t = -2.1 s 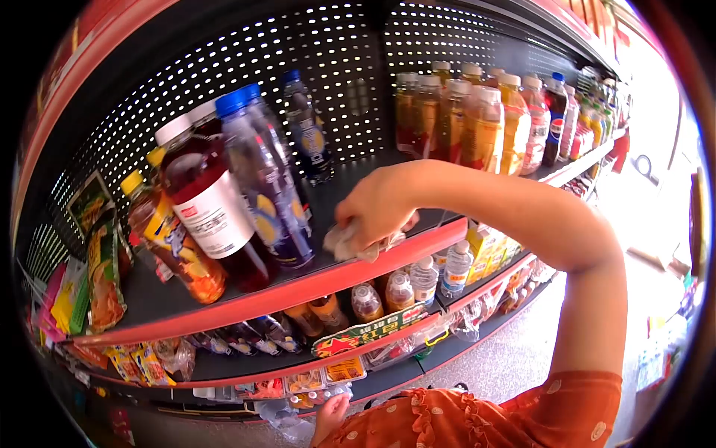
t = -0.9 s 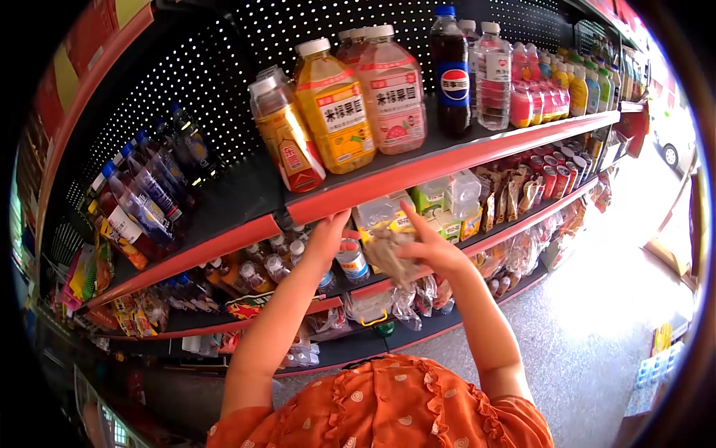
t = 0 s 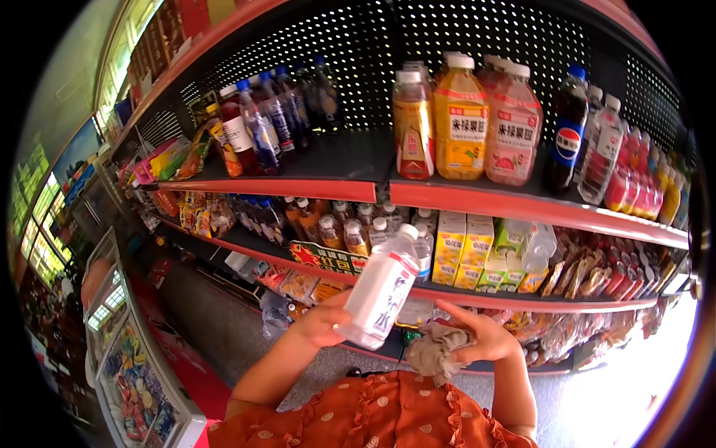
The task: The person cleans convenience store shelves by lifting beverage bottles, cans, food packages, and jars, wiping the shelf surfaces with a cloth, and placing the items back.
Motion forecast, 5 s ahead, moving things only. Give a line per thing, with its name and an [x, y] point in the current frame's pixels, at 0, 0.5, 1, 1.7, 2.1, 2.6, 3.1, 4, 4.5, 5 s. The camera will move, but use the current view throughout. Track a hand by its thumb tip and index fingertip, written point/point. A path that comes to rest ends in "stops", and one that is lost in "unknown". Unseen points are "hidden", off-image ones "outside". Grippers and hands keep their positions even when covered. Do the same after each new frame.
gray cleaning cloth: [436, 351] [469, 335] [471, 234] hidden hidden hidden hidden hidden hidden hidden
clear white-capped drink bottle: [383, 288] [316, 116] [359, 116] stops
clear white-capped drink bottle: [539, 246] [539, 246] [539, 246] [541, 243] [562, 256] [473, 305] [295, 174] [325, 119] stops
clear white-capped drink bottle: hidden hidden hidden hidden [540, 248] [540, 248] [520, 233] [534, 258] [498, 307] [253, 145]
left hand: [347, 318]/[384, 289] [336, 149]/[325, 122] [369, 151]/[355, 118] [364, 150]/[361, 129] [335, 132]/[315, 105] [487, 344]/[499, 298] [341, 220]/[331, 188] [334, 146]/[344, 125] [337, 264]/[353, 230] [275, 169]/[276, 134]
right hand: [453, 359]/[441, 302] [479, 354]/[482, 303] [466, 248]/[475, 227] [533, 246]/[560, 231] [565, 265]/[580, 262] [488, 357]/[519, 324] [511, 229]/[540, 211] [545, 269]/[553, 260] [536, 352]/[530, 310] [329, 139]/[347, 117]

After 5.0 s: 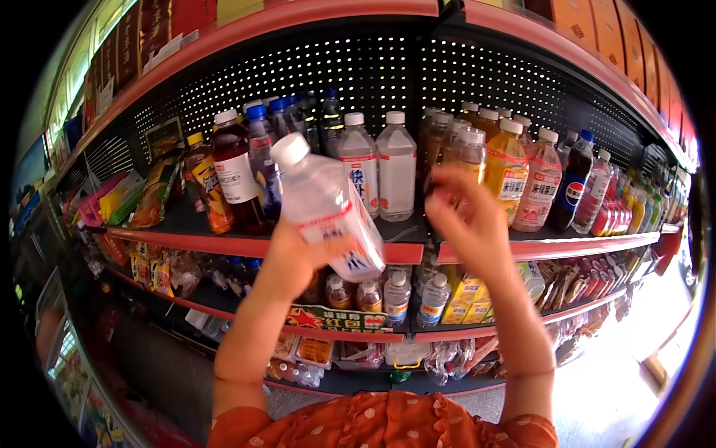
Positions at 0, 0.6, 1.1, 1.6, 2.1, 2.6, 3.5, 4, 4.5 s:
clear white-capped drink bottle: [395, 168] [405, 172] [414, 166] [408, 167] [415, 179] stops
clear white-capped drink bottle: [329, 209] [323, 179] [335, 173] [337, 170] [336, 177] stops
clear white-capped drink bottle: [530, 278] hidden hidden hidden hidden hidden [538, 278] [550, 290] [551, 337]
left hand: [353, 243]/[335, 191] [342, 189]/[328, 162] [351, 182]/[340, 152] [350, 178]/[340, 156] [346, 185]/[346, 165] [347, 184]/[342, 164] [329, 188]/[295, 152] [484, 344]/[491, 311] [549, 351]/[548, 331]
right hand: [431, 208]/[436, 179] [400, 136]/[398, 126] [412, 131]/[397, 122] [388, 122]/[375, 111] [398, 120]/[381, 115] [400, 121]/[392, 117] [530, 289]/[548, 276] [548, 303]/[559, 296] [534, 378]/[563, 355]

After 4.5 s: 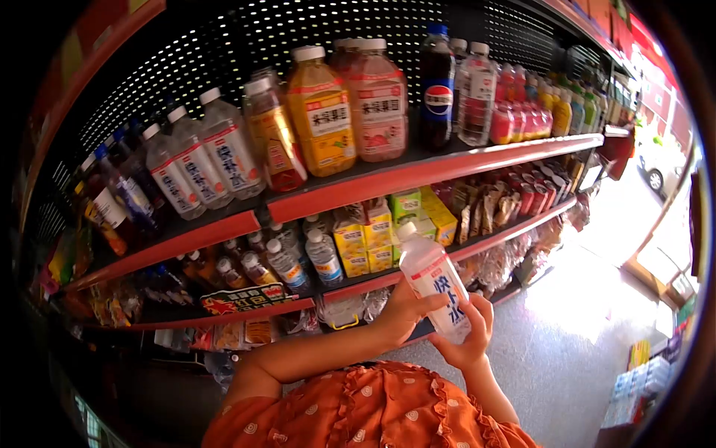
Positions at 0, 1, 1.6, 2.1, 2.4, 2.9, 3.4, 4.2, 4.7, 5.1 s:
gray cleaning cloth: hidden hidden hidden hidden hidden hidden [336, 220] [72, 297] [84, 276] [92, 266]
clear white-capped drink bottle: [434, 282] [103, 102] [204, 105] [209, 119] [202, 112] [202, 112] [202, 112] hidden hidden hidden
green and orange cereal bags: [81, 232] [81, 232] [81, 232] [81, 232] [81, 232] [81, 232] [81, 232] [81, 232] [78, 237] [97, 228]
left hand: [443, 298]/[443, 271] [168, 259]/[144, 225] [175, 324]/[170, 313] [179, 327]/[177, 320] [186, 329]/[185, 322] [212, 318]/[212, 308] [222, 369]/[216, 358] [97, 376]/[97, 372] [66, 274]/[63, 268] [76, 248]/[82, 249]
right hand: [434, 332]/[465, 301] [85, 131]/[74, 105] [171, 102]/[201, 88] [188, 115]/[206, 109] [162, 101]/[190, 78] [340, 243]/[345, 209] [348, 229]/[337, 220] [80, 283]/[66, 274] [85, 270]/[87, 263] [91, 258]/[91, 249]

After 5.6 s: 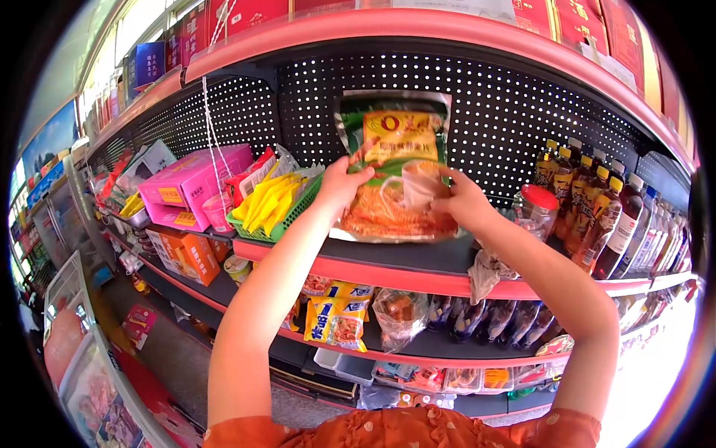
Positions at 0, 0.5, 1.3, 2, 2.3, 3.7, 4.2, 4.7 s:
gray cleaning cloth: [489, 271] [489, 271] [510, 126] [278, 114] [182, 111] hidden [662, 144] [642, 89]
green and orange cereal bags: [396, 170] [395, 169] [414, 186] [190, 321] [163, 354] hidden [239, 347] [241, 366]
left hand: [372, 169]/[369, 163] [373, 154]/[376, 156] [388, 157]/[389, 151] [146, 351]/[136, 332] [140, 378]/[126, 368] unknown
right hand: [432, 204]/[438, 173] [484, 243]/[475, 213] [533, 78]/[524, 64] [295, 68]/[294, 62] [176, 76]/[171, 66] unknown

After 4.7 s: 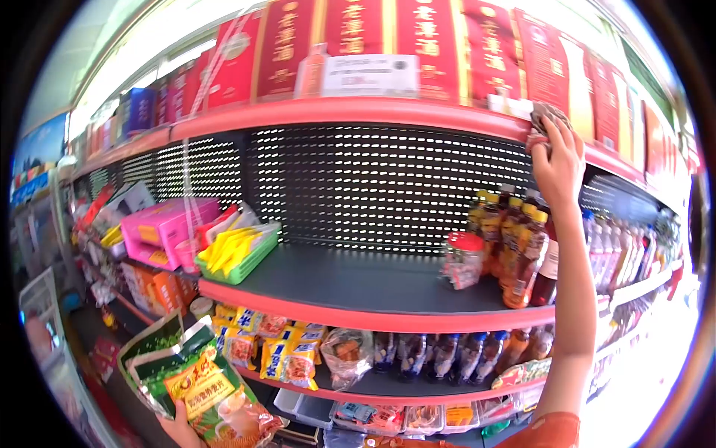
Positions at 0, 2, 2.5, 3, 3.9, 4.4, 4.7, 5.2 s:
gray cleaning cloth: [544, 121] hidden hidden hidden [405, 289] [322, 276] [291, 254] [280, 266]
green and orange cereal bags: [201, 389] hidden hidden hidden outside outside outside [200, 416]

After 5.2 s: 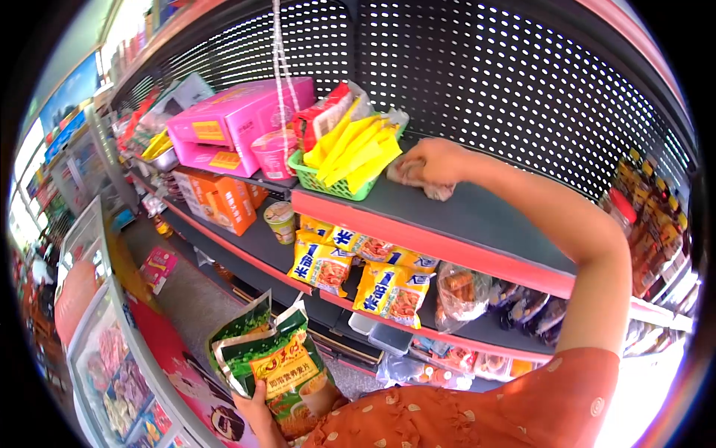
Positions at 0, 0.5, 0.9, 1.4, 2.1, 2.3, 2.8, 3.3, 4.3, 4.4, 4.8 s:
gray cleaning cloth: [418, 176] [567, 245] [431, 157] [523, 190] [513, 229] [441, 236] [600, 284] [602, 285] [573, 271] [576, 271] [609, 283]
green and orange cereal bags: [277, 370] [270, 330] [268, 327] [280, 320] [252, 321] [252, 311] [422, 248] [556, 139] [530, 140] stops
left hand: [262, 382]/[240, 372] [251, 338]/[237, 322] [250, 336]/[238, 324] [260, 330]/[250, 315] [224, 330]/[220, 308] [217, 327]/[208, 299] [313, 261]/[307, 220] [535, 92]/[526, 90] [557, 224]/[569, 162] [608, 235]/[600, 167] [618, 214]/[614, 154]
right hand: [413, 174]/[409, 168] [565, 239]/[560, 232] [423, 149]/[420, 144] [519, 191]/[518, 194] [514, 230]/[506, 213] [456, 255]/[442, 221] [604, 302]/[606, 280] [608, 300]/[610, 280] [578, 286]/[580, 264] [580, 289]/[582, 266] [608, 279]/[605, 271]

